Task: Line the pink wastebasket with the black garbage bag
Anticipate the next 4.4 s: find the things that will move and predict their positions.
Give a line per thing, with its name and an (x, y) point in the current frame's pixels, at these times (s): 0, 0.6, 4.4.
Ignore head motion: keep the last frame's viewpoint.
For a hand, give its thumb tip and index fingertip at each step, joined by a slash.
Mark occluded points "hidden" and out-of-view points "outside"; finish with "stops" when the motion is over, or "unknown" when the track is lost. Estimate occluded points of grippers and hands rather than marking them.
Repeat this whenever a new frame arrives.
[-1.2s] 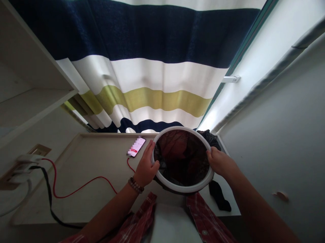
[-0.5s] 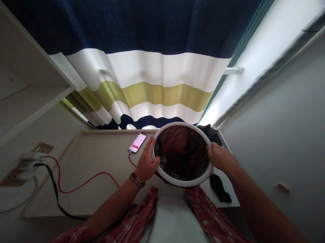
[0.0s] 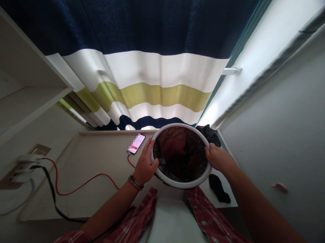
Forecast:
pink wastebasket with gray rim: (181, 156) (180, 156) outside
right hand: (205, 148)/(210, 152) (204, 148)/(208, 153) outside

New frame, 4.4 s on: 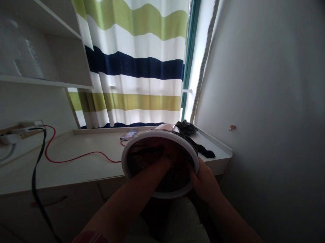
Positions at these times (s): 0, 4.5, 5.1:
pink wastebasket with gray rim: (161, 161) (160, 157) (164, 152)
right hand: (191, 167)/(190, 163) (169, 137)/(167, 134) (169, 135)/(169, 131)

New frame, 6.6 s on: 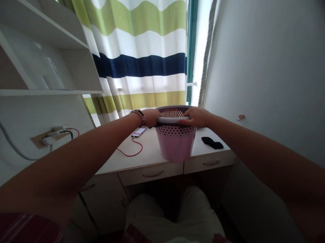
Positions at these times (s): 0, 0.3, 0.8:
left hand: (157, 124)/(161, 125) (164, 129)/(160, 124) (179, 127)/(174, 121)
right hand: (177, 122)/(188, 124) (177, 123)/(185, 123) (175, 112)/(177, 115)

